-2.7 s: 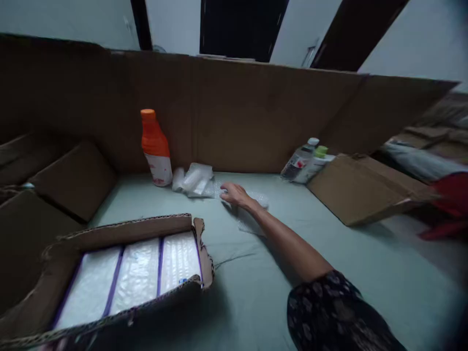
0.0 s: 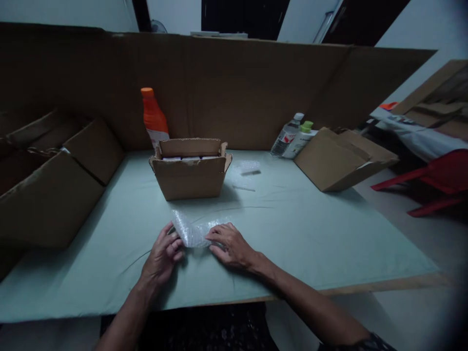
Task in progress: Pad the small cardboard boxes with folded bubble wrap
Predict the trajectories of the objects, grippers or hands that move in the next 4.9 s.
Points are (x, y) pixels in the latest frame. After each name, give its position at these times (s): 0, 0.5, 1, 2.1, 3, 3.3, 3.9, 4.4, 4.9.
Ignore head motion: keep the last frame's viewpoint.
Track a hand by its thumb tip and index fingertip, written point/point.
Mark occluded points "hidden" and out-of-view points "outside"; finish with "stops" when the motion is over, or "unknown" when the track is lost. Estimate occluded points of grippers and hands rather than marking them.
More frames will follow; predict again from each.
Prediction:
bubble wrap sheet: (197, 232) (191, 238) (190, 240) (197, 237) (196, 244) (191, 242) (198, 248) (191, 131) (192, 158)
left hand: (181, 231)/(177, 223) (166, 227)/(161, 216) (164, 237)/(166, 225) (161, 234)/(166, 234) (169, 249)/(175, 244) (157, 244)/(155, 235) (159, 258)/(167, 250) (149, 151)/(153, 146) (165, 167)/(167, 170)
right hand: (209, 247)/(203, 241) (208, 249)/(203, 247) (214, 243)/(208, 238) (226, 222)/(222, 222) (226, 246)/(216, 240) (229, 231)/(226, 224) (234, 254)/(226, 236) (234, 137)/(224, 133) (217, 161)/(216, 161)

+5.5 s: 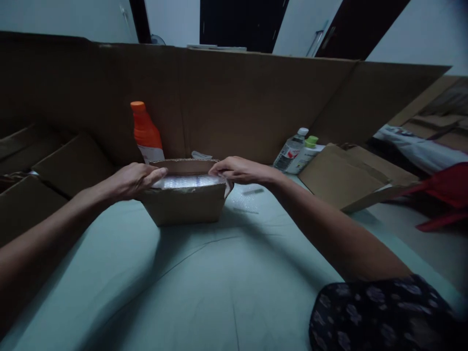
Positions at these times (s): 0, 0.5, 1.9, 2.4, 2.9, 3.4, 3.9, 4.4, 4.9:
cardboard box with white and purple packs: (186, 195) (181, 192) (274, 260) (328, 268) outside stops
bubble wrap sheet: (187, 181) (181, 177) (271, 250) hidden hidden hidden hidden hidden hidden
cardboard box with red snack packets: (26, 205) (26, 205) (26, 205) (26, 205) (26, 205) (26, 205) outside (148, 261) (184, 244)
bubble wrap sheet: (251, 197) (251, 197) (251, 197) (251, 197) (251, 197) (248, 192) (227, 190) stops
left hand: (167, 174)/(156, 187) (158, 203)/(153, 194) (223, 267)/(216, 245) (280, 310)/(281, 297) (258, 314)/(260, 302) (184, 311)/(192, 291) outside (110, 280)/(128, 271) (135, 286)/(122, 259)
right hand: (223, 176)/(214, 182) (208, 200)/(209, 177) (318, 314)/(330, 244) unknown

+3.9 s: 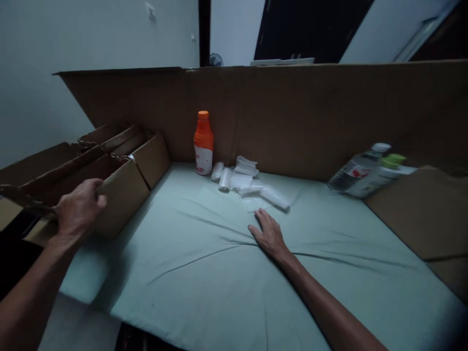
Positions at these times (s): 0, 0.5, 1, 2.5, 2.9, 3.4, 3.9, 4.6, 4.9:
cardboard box with red snack packets: (106, 195) (214, 229) (230, 233) (220, 193) stops
bubble wrap sheet: (267, 199) (267, 199) (267, 199) outside (226, 317) (224, 297) (217, 322) (235, 290) (235, 287)
left hand: (105, 193)/(99, 181) (182, 240)/(192, 238) (188, 255)/(179, 232) (251, 323)/(258, 275) (216, 327)/(216, 296) (201, 327)/(212, 312) (199, 348)/(206, 347) (204, 309)/(212, 304) (206, 339)/(209, 308)
right hand: (251, 224)/(253, 212) (260, 239)/(259, 224) (274, 284)/(271, 247) outside (254, 265)/(252, 249) (237, 231)/(237, 227) (227, 265)/(224, 255) (271, 335)/(258, 304) outside/(234, 332)

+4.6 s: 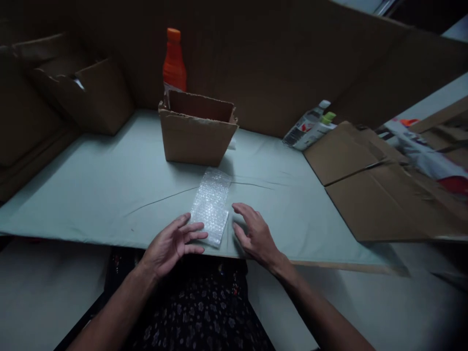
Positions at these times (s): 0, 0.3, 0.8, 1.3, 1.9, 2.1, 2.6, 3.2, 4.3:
cardboard box with red snack packets: (197, 129) (197, 129) (197, 129) (197, 129) (197, 129) (197, 129) (197, 129) (204, 127) (199, 168)
bubble wrap sheet: (211, 205) (211, 204) (209, 203) (207, 208) (207, 214) (211, 213) (202, 223) (228, 208) (195, 183)
left hand: (187, 218)/(193, 217) (189, 234)/(191, 219) (189, 235)/(197, 234) (198, 231)/(201, 221) (195, 223)/(194, 214) (190, 227)/(182, 216) (203, 228)/(198, 223) (194, 125)/(196, 112) (181, 185)/(188, 182)
right hand: (236, 226)/(229, 209) (212, 247)/(210, 230) (216, 240)/(209, 229) (215, 239)/(211, 229) (214, 234)/(209, 224) (216, 225)/(211, 216) (212, 230)/(214, 206) (238, 208)/(235, 199) (210, 178)/(213, 186)

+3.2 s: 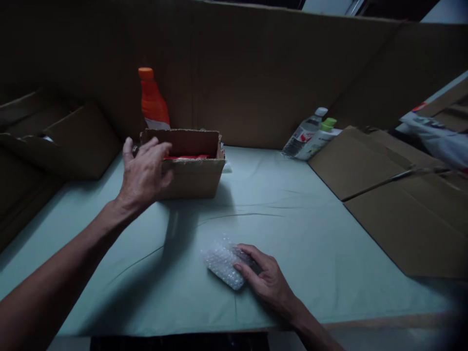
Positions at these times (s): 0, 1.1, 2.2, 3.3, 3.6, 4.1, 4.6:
cardboard box with red snack packets: (184, 166) (177, 226) (206, 216) (334, 169) (340, 166) (331, 164) (331, 164)
bubble wrap sheet: (225, 263) (177, 243) (220, 232) hidden hidden hidden hidden
left hand: (171, 169)/(172, 153) (152, 261)/(158, 261) (176, 239)/(165, 227) (230, 233)/(222, 226) (227, 231)/(221, 228) (213, 226)/(216, 223) (66, 134)/(55, 124)
right hand: (237, 262)/(232, 249) (194, 235)/(199, 244) (242, 248)/(245, 223) (328, 193)/(383, 186) (326, 189)/(369, 186) (221, 221)/(220, 206) (182, 215)/(179, 200)

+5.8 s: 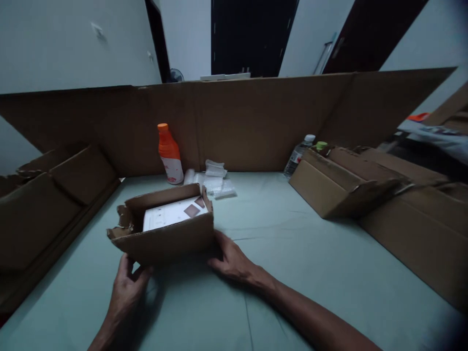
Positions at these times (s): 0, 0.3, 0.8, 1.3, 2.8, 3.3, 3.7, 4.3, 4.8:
cardboard box with white carton: (167, 229) (196, 212) (188, 214) (190, 213) (190, 217) stops
bubble wrap sheet: (217, 186) (217, 186) (217, 186) (222, 169) (226, 315) (213, 315) (214, 337) (205, 334) (209, 350)
left hand: (153, 262)/(140, 247) (180, 237)/(169, 226) (176, 239)/(169, 234) (177, 238)/(170, 234) (205, 300)/(208, 290) (181, 350)/(196, 347) outside outside outside
right hand: (212, 258)/(204, 231) (238, 254)/(227, 227) (228, 192)/(221, 181) (230, 170)/(225, 168) (244, 288)/(237, 276) (234, 327)/(219, 313) (230, 348)/(209, 329) outside (233, 309)/(228, 315)

